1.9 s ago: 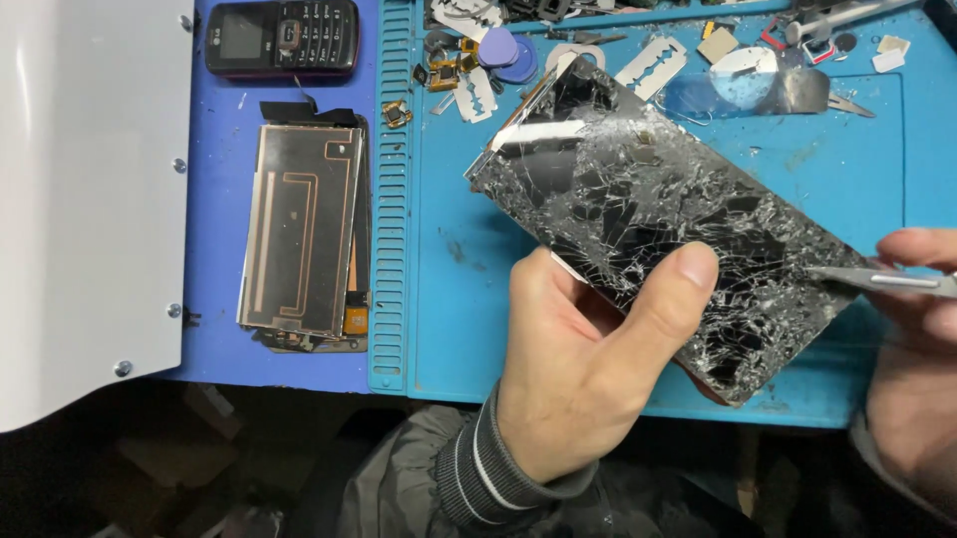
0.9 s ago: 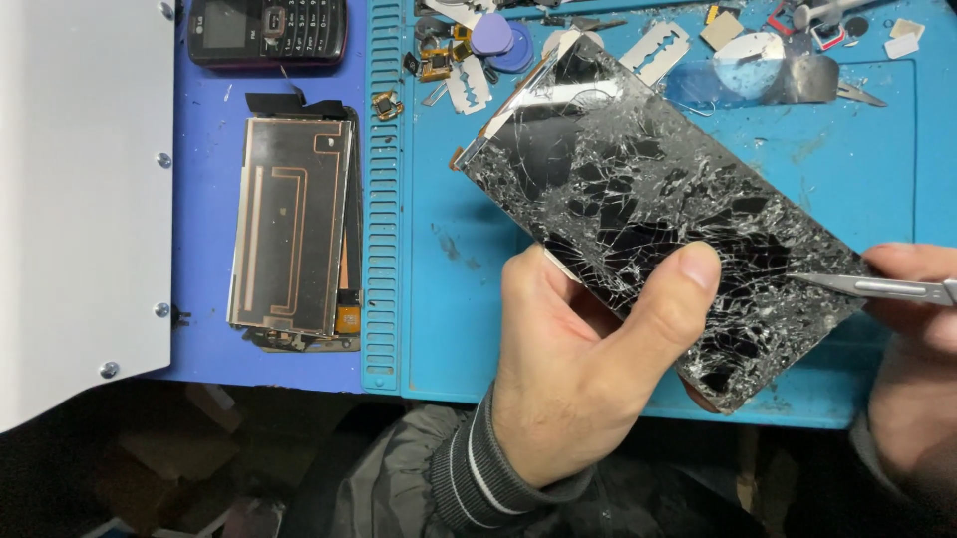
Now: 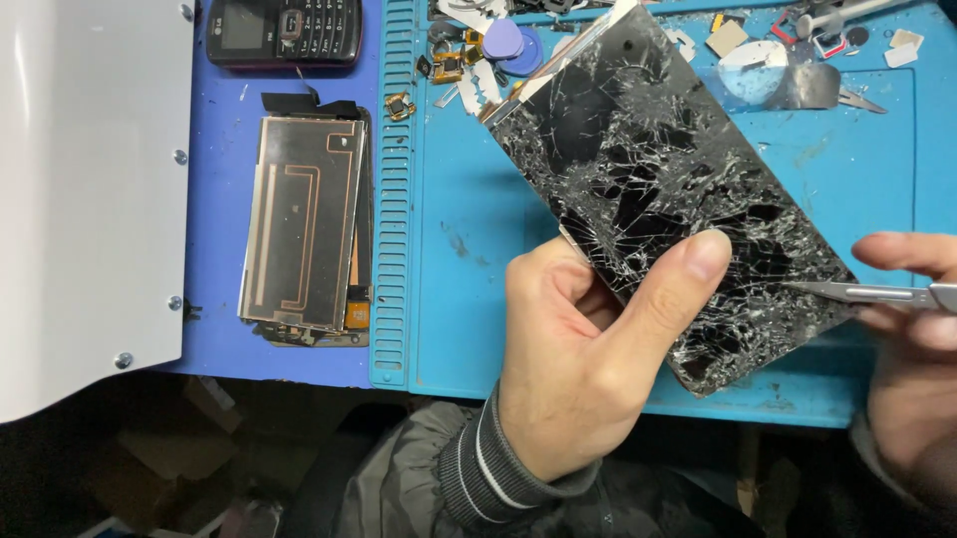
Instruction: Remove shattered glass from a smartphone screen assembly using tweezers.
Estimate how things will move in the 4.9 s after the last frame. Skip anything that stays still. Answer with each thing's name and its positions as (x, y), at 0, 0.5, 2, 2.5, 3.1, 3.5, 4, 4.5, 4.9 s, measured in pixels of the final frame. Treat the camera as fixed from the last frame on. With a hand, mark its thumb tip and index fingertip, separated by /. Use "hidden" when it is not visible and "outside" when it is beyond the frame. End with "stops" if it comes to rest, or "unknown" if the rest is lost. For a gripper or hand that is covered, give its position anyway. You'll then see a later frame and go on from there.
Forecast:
shattered black phone screen: (673, 203) (685, 206) (641, 188) (664, 193) (657, 191) (643, 187) (667, 197) (672, 204) (657, 199)
metal scalpel: (897, 296) (901, 293) (879, 299) (897, 285) (896, 285) (892, 274) (901, 269) (899, 275) (923, 246)
left hand: (710, 260)/(715, 280) (713, 257)/(708, 290) (679, 238)/(688, 219) (706, 246)/(713, 216) (701, 247)/(706, 223) (703, 256)/(711, 259) (699, 242)/(713, 250) (685, 240)/(677, 329) (681, 229)/(720, 236)
right hand: (949, 330)/(935, 324) (930, 315)/(914, 272) outside/(866, 333) outside/(930, 336) outside/(925, 328) (925, 329)/(908, 297) outside/(917, 322) (917, 325)/(915, 304) outside/(934, 299)

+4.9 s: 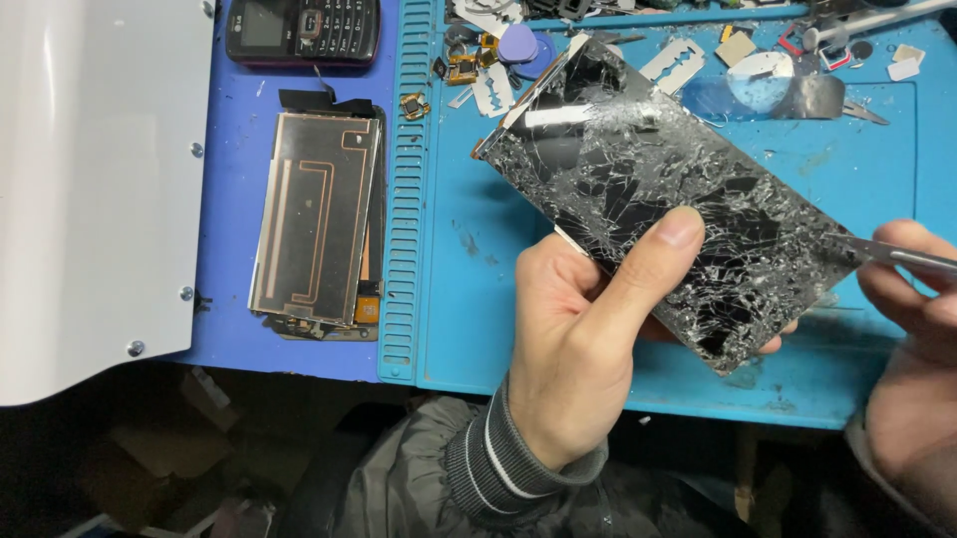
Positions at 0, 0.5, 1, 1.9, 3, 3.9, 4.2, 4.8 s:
metal scalpel: (920, 262) (918, 287) (905, 299) (892, 286) hidden (904, 286) stops
left hand: (693, 234)/(729, 243) (689, 240)/(700, 289) (694, 239)/(698, 301) (699, 240)/(690, 319) (702, 244)/(704, 293) (698, 244)/(709, 272) (703, 244)/(713, 280) (704, 247)/(703, 298)
right hand: outside/(930, 313) (929, 344)/(932, 339) outside/(925, 359) (927, 332)/(916, 322) unknown

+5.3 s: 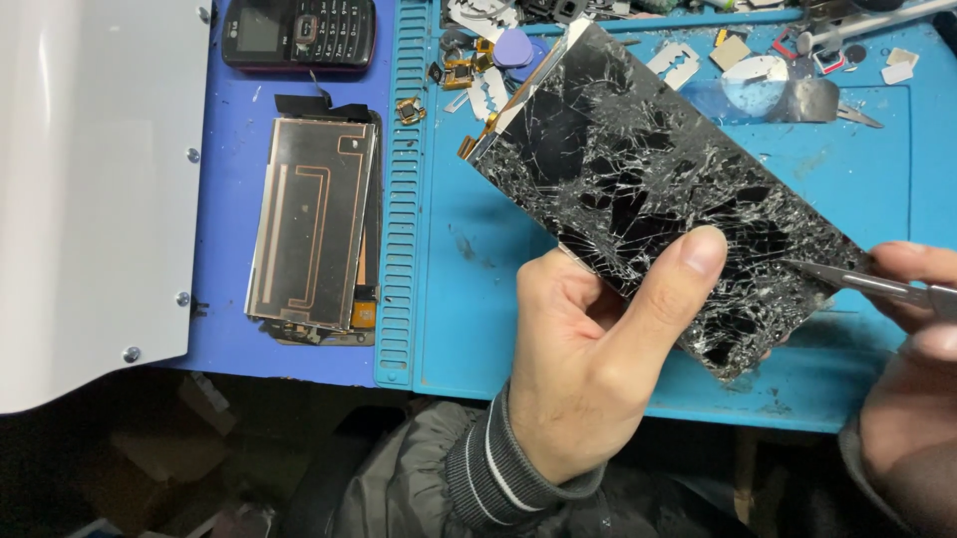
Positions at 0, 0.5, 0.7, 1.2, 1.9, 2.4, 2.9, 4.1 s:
left hand: (705, 256)/(709, 293) (708, 258)/(714, 305) (708, 259)/(713, 304) (689, 240)/(658, 354) (688, 236)/(631, 360) (687, 237)/(644, 354) (681, 232)/(622, 362) (679, 233)/(622, 378)
right hand: outside/(925, 343) outside/(917, 345) outside/(912, 339) outside/(911, 332) (930, 331)/(924, 313) (912, 330)/(923, 310) (913, 332)/(922, 325) (905, 312)/(921, 302)

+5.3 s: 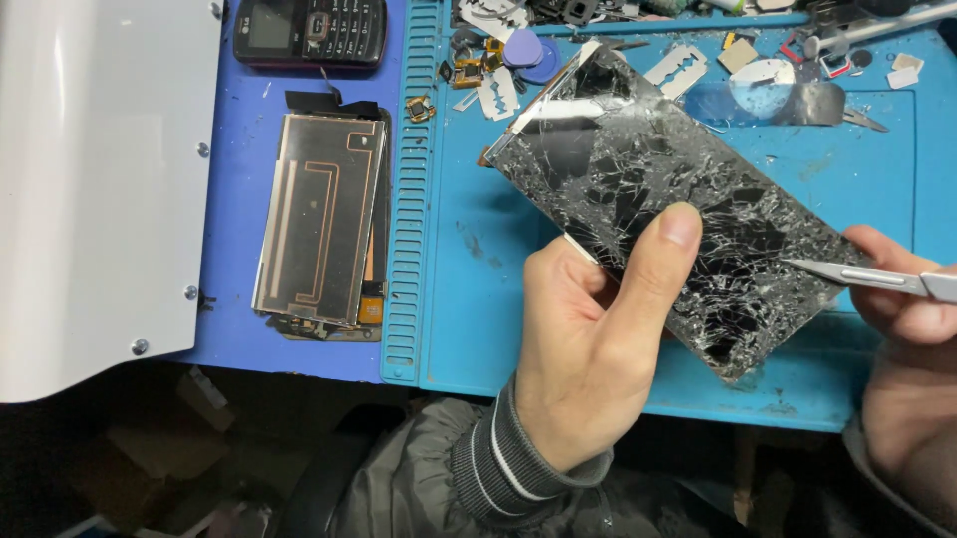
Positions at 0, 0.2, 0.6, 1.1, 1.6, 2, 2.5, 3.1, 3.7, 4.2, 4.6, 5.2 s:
left hand: (685, 229)/(653, 328) (686, 229)/(660, 324) (688, 231)/(671, 318) (690, 236)/(661, 339) (691, 233)/(681, 315) (693, 233)/(691, 306) (709, 251)/(704, 316) (702, 242)/(668, 351) (699, 241)/(675, 343) (693, 237)/(715, 295) (695, 239)/(718, 289) (706, 245)/(697, 322)
right hand: (908, 320)/(892, 248) (911, 319)/(897, 252) (913, 329)/(900, 270) (926, 320)/(909, 269) (925, 321)/(906, 259) (917, 322)/(895, 252) (927, 329)/(912, 286) (923, 303)/(904, 233) (919, 312)/(915, 254) (924, 316)/(922, 306) (941, 318)/(933, 280) (927, 318)/(919, 299)

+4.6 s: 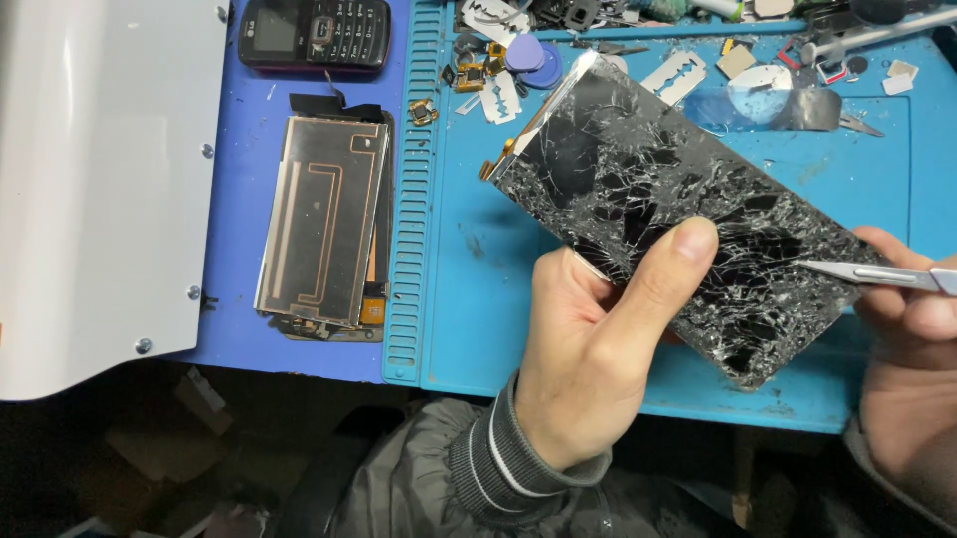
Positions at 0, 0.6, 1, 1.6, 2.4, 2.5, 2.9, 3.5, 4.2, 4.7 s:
shattered black phone screen: (685, 218) (688, 219) (686, 217) (687, 218) (674, 212) (672, 210) (701, 245) (716, 252) stops
metal scalpel: (906, 276) (907, 280) (906, 280) (906, 282) (899, 275) (897, 272) (921, 243) (932, 259) stops
left hand: (698, 242)/(721, 291) (709, 248)/(700, 324) (705, 241)/(706, 305) (704, 243)/(691, 331) (692, 236)/(670, 341) (692, 236)/(678, 333) (746, 299)/(776, 288) (751, 302)/(787, 269) (769, 328)/(800, 315) (753, 305)/(821, 300)
right hand: (940, 322)/(932, 286) (926, 323)/(918, 304) (912, 320)/(913, 310) (932, 329)/(915, 321) (935, 318)/(892, 309) (944, 317)/(890, 313) outside/(916, 290) outside/(944, 329) outside/(918, 323) (952, 345)/(934, 302)

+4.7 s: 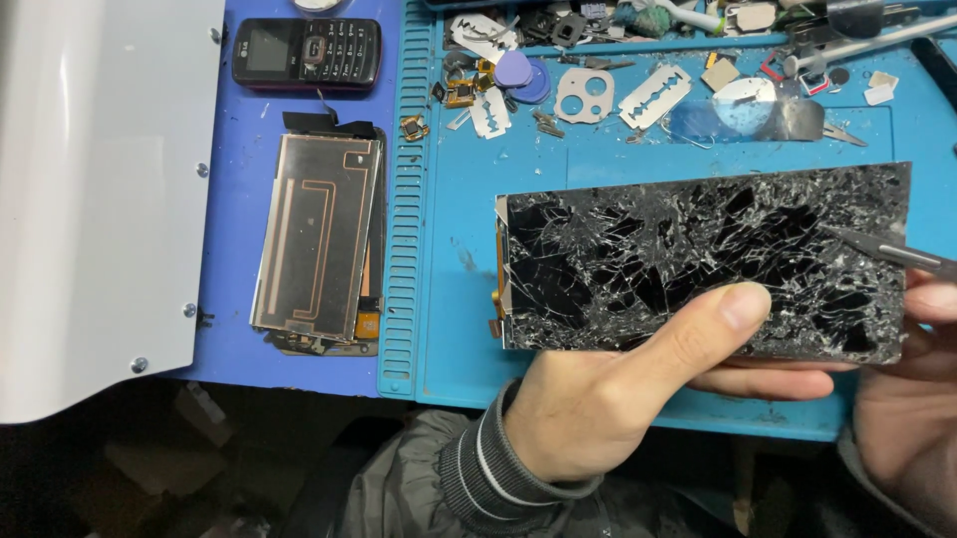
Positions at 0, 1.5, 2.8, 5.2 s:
shattered black phone screen: (703, 267) (694, 267) (695, 297) (716, 285)
metal scalpel: (918, 260) (914, 264) (946, 262) (827, 319)
left hand: (742, 317)/(809, 311) (735, 313)/(790, 285) (729, 333)/(732, 277) (771, 333)/(761, 281)
right hand: (944, 351)/(926, 308) (909, 346)/(887, 288) outside (819, 342)/(813, 313)

